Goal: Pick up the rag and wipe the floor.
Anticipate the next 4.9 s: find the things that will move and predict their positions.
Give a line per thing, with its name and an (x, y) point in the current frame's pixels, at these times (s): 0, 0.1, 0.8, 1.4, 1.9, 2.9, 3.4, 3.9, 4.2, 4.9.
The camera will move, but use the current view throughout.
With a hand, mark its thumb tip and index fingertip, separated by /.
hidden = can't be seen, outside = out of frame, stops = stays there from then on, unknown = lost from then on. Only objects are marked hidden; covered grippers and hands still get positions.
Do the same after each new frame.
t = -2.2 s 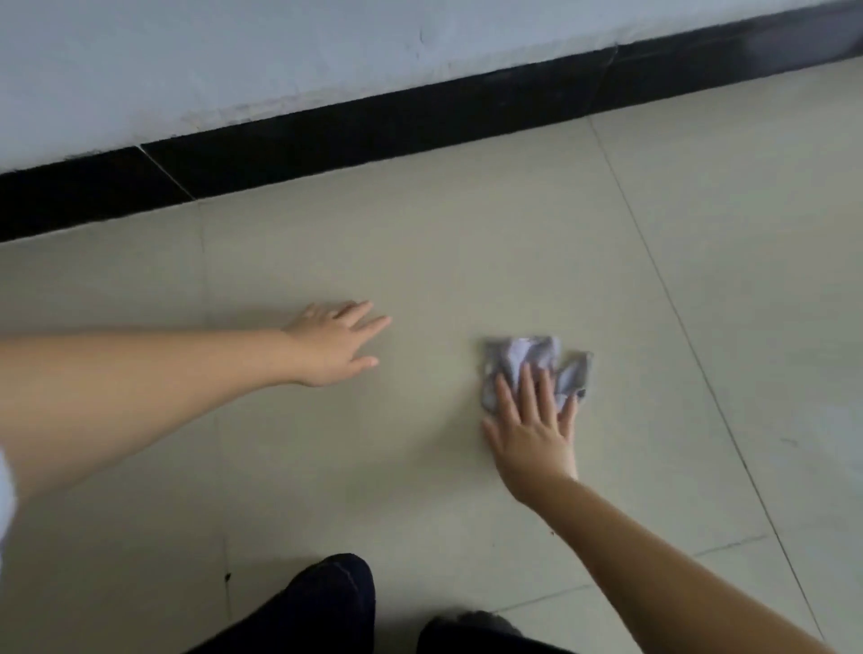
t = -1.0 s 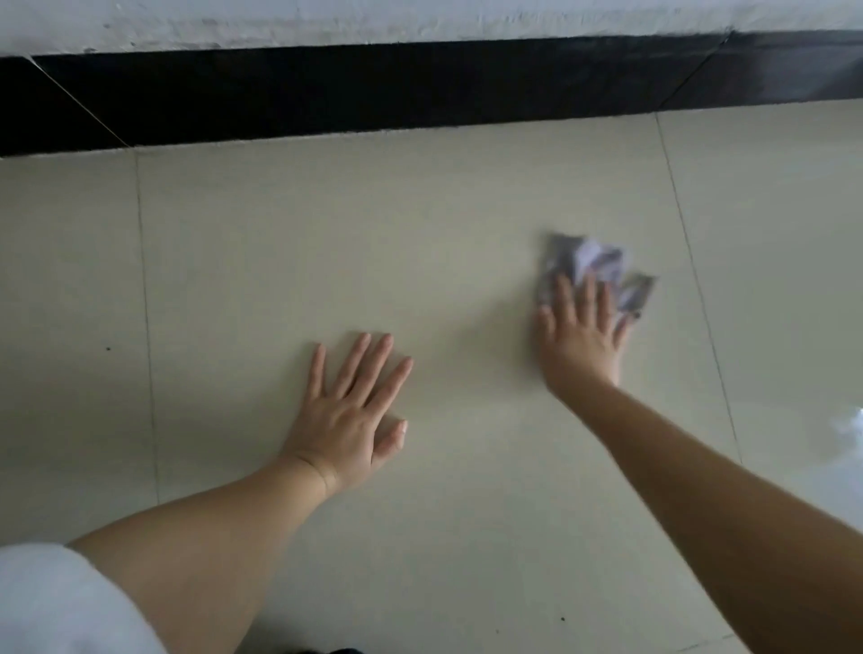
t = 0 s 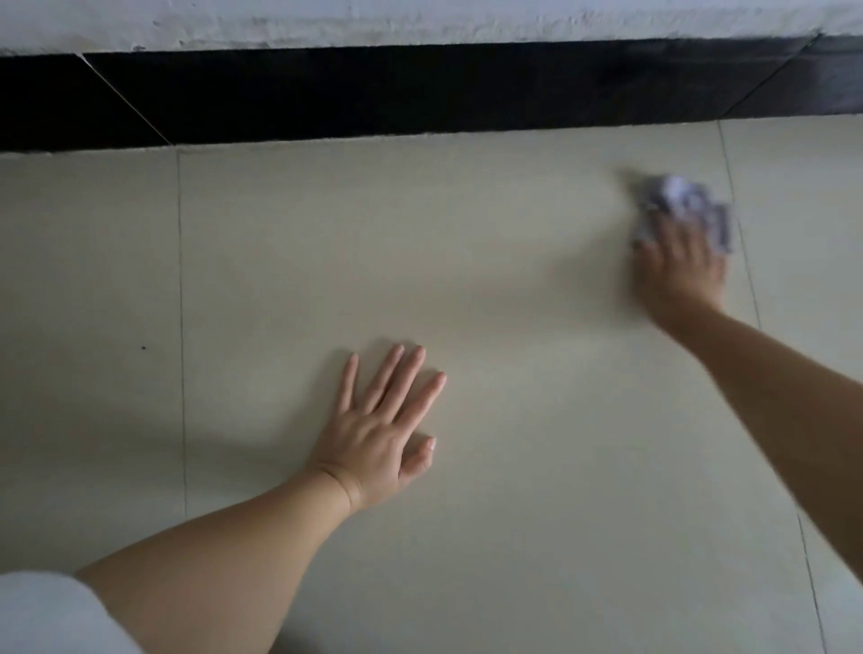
light purple-gray rag: (684, 216) (751, 241) (691, 211) (726, 183) (541, 242) (803, 406) (759, 478) (587, 498) (855, 449) (819, 239)
left hand: (425, 438)/(432, 370) (425, 439)/(433, 371) (425, 440)/(434, 372) (423, 441)/(432, 374) (421, 438)/(432, 370) (422, 431)/(429, 368) (601, 347)/(600, 295) (595, 356)/(591, 309) (598, 354)/(592, 301) (702, 408)/(662, 364)
right hand: (642, 240)/(651, 207) (698, 242)/(721, 228) (637, 218)/(657, 204) (685, 201)/(711, 176) (538, 289)/(524, 266) (716, 414)/(758, 382) (731, 521)/(736, 466) (563, 545)/(550, 520) (824, 477)/(824, 430) (787, 292)/(766, 246)

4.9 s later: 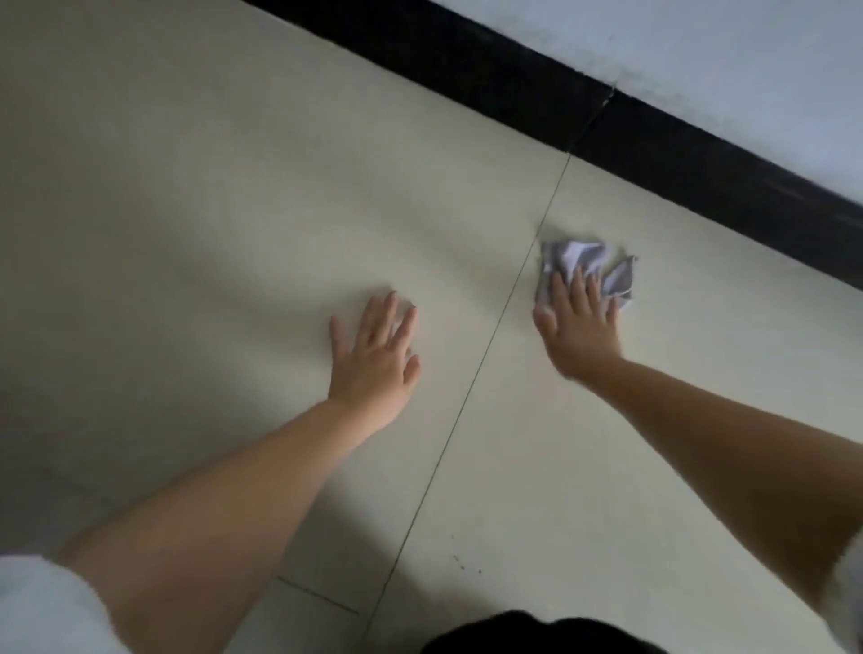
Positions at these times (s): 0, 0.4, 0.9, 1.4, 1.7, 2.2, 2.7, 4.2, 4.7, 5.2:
light purple-gray rag: (584, 274) (524, 461) (465, 463) (698, 544) (512, 474) (551, 383) (823, 514) (820, 409) (611, 275) (561, 232)
left hand: (413, 351)/(410, 306) (417, 375)/(413, 328) (452, 388)/(456, 344) (458, 395)/(456, 348) (453, 387)/(454, 344) (449, 397)/(456, 347) (462, 410)/(454, 349) (472, 412)/(446, 350) (507, 363)/(470, 300) (514, 385)/(470, 302)
right hand: (535, 301)/(555, 269) (501, 509)/(503, 461) (432, 503)/(437, 467) (629, 529)/(667, 508) (491, 533)/(487, 482) (499, 409)/(514, 367) (766, 474)/(785, 473) (768, 387)/(789, 377) (585, 311)/(579, 271) (518, 253)/(531, 219)

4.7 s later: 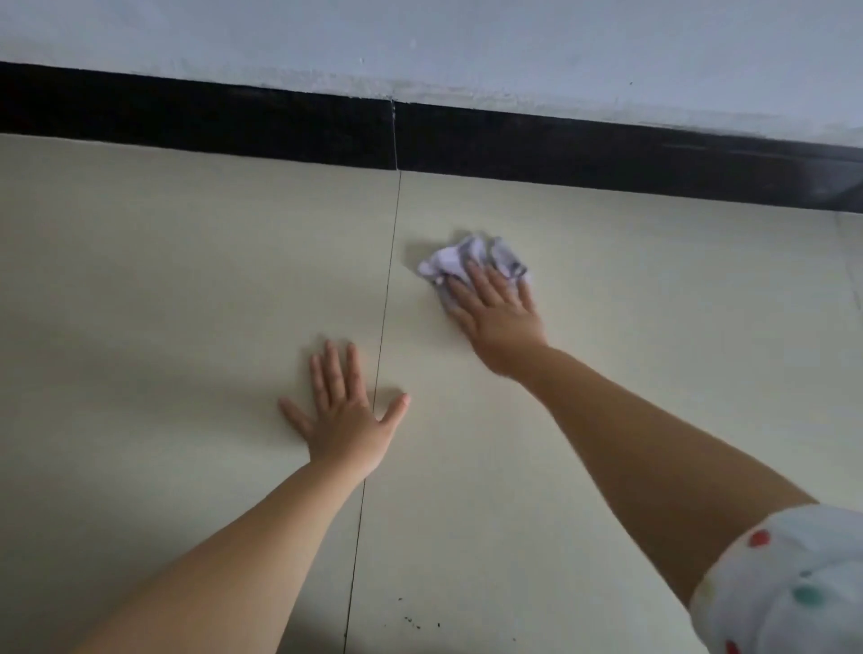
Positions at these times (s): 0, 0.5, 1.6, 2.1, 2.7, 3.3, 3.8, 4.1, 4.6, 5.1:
light purple-gray rag: (473, 268) (410, 245) (579, 246) (534, 341) (723, 413) outside (631, 499) (850, 523) outside (588, 509)
left hand: (404, 389)/(347, 339) (417, 408)/(347, 342) (415, 409)/(347, 343) (391, 400)/(353, 341) (423, 406)/(430, 349) (439, 398)/(437, 345) (505, 376)/(502, 332) (600, 372)/(607, 325) (614, 340)/(610, 298) (616, 340)/(608, 304)
right hand: (462, 310)/(445, 274) (375, 278)/(380, 243) (554, 275)/(555, 241) (486, 384)/(494, 341) (649, 424)/(679, 395) (789, 492)/(813, 483) (613, 554)/(603, 501) (776, 503)/(802, 486) outside (507, 528)/(567, 480)

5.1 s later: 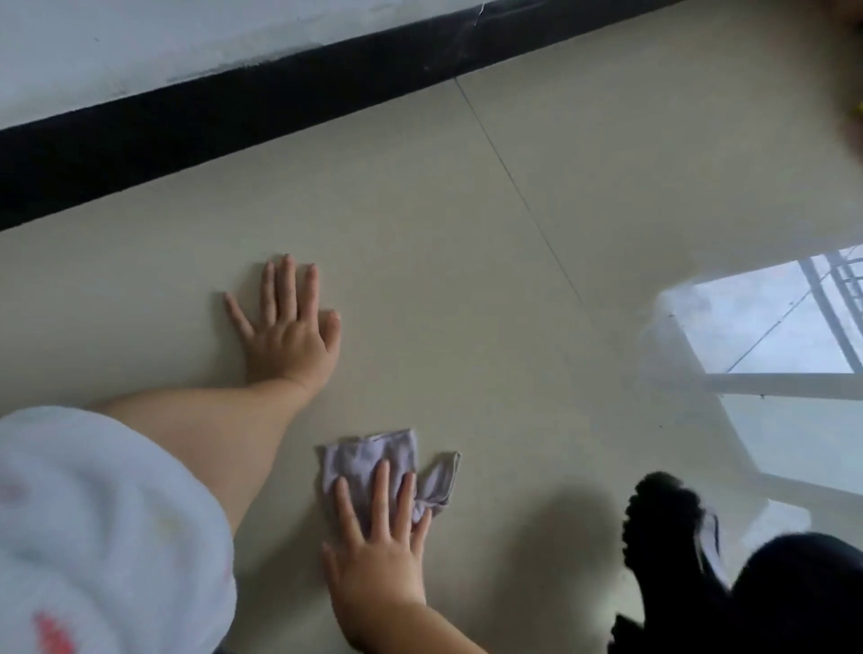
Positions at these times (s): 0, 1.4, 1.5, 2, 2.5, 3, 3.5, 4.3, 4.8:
light purple-gray rag: (386, 476) (541, 318) (517, 336) (538, 258) (606, 176) (597, 120) (532, 87) (598, 121) (673, 191)
left hand: (329, 317)/(310, 277) (465, 323)/(443, 282) (466, 326)/(441, 290) (465, 328)/(438, 296) (467, 326)/(438, 291) (470, 317)/(433, 291) (508, 311)/(436, 277) (507, 311)/(433, 277) (489, 318)/(433, 273)
right hand: (322, 554)/(359, 465) (523, 365)/(515, 330) (522, 395)/(501, 362) (521, 300)/(508, 266) (574, 202)/(580, 175) (568, 148)/(573, 124) (527, 118)/(513, 89) (577, 150)/(571, 126) (648, 216)/(650, 189)

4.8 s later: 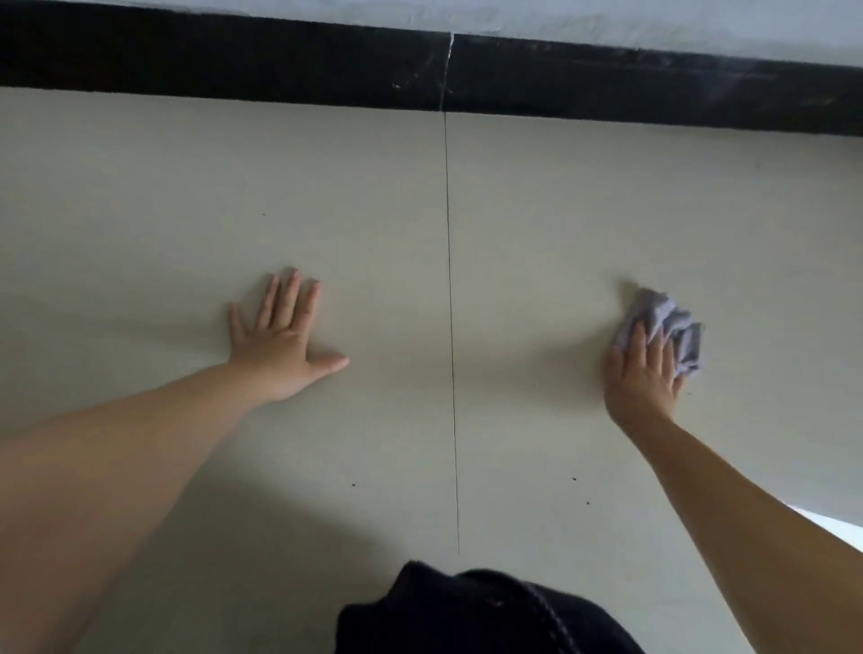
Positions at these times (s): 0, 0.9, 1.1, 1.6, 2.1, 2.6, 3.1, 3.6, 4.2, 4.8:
light purple-gray rag: (662, 332) (474, 396) (334, 422) (537, 392) (574, 378) (341, 177) (265, 500) hidden hidden hidden
left hand: (346, 354)/(313, 279) (266, 393)/(255, 344) (260, 395)/(253, 342) (266, 396)/(255, 346) (289, 404)/(252, 349) (188, 400)/(180, 363) (142, 471)/(168, 426) unknown
right hand: (613, 345)/(640, 319) (415, 427)/(446, 387) (333, 468)/(331, 436) (490, 435)/(501, 392) (549, 396)/(558, 377) (319, 188)/(326, 163) (231, 523)/(239, 504) unknown

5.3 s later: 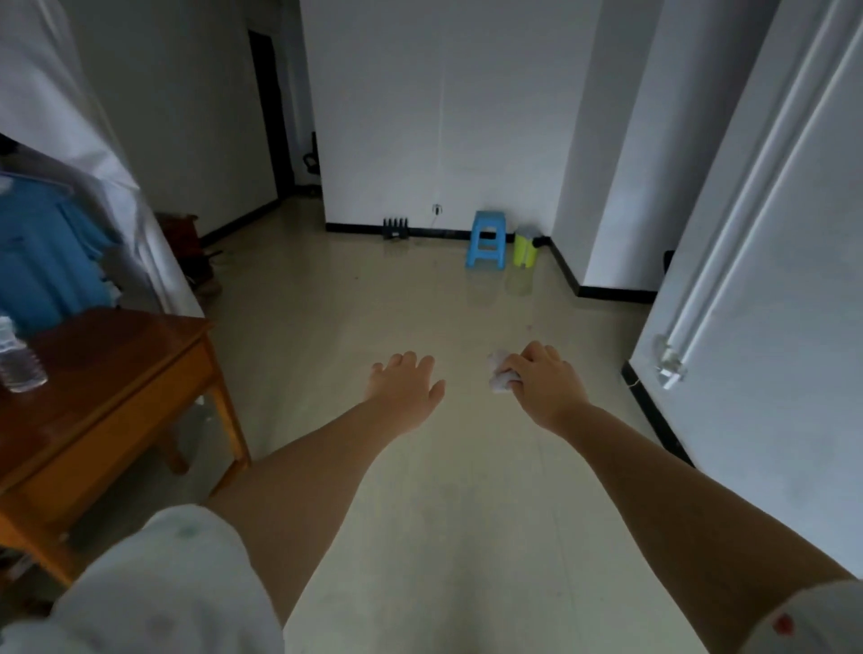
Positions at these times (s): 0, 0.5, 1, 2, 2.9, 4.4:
light purple-gray rag: (507, 372) (476, 313) (489, 276) (514, 220) (514, 198) (495, 218)
left hand: (440, 379)/(427, 358) (436, 319)/(428, 313) (449, 267)/(445, 266) (486, 213)/(481, 215) (492, 198)/(488, 200) (487, 220)/(485, 220)
right hand: (513, 373)/(505, 361) (480, 312)/(474, 309) (490, 275)/(491, 276) (515, 219)/(515, 221) (515, 197)/(514, 198) (495, 219)/(494, 221)

